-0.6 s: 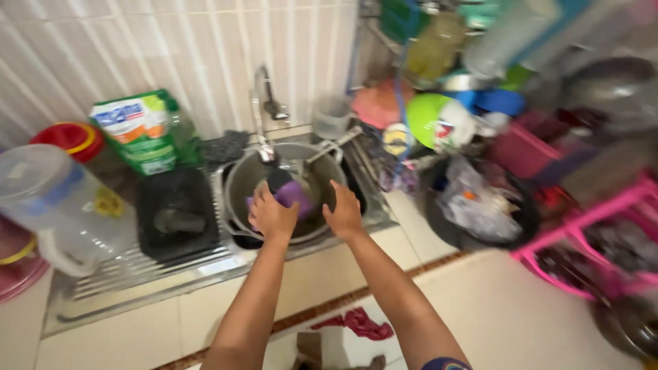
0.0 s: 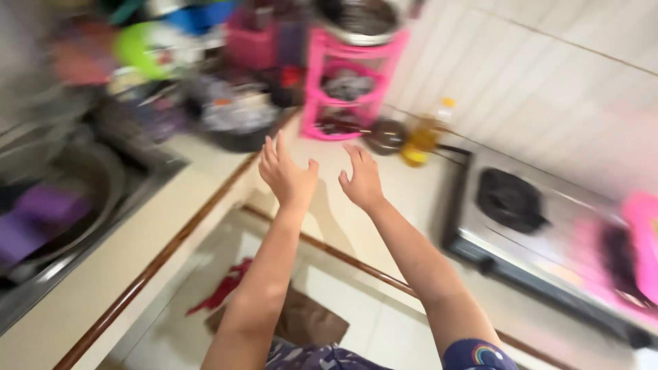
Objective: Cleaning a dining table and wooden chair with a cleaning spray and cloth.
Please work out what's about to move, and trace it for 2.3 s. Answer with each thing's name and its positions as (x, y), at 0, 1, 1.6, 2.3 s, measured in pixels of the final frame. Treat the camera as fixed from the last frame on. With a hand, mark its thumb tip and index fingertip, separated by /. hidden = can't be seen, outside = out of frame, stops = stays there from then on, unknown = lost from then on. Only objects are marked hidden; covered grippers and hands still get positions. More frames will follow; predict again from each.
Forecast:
pink plastic basket of leafy greens: (646, 245) (646, 245) outside outside
left hand: (311, 161)/(279, 134) (593, 335)/(615, 311) (653, 365)/outside (642, 323)/(650, 327)
right hand: (342, 173)/(345, 144) outside outside outside

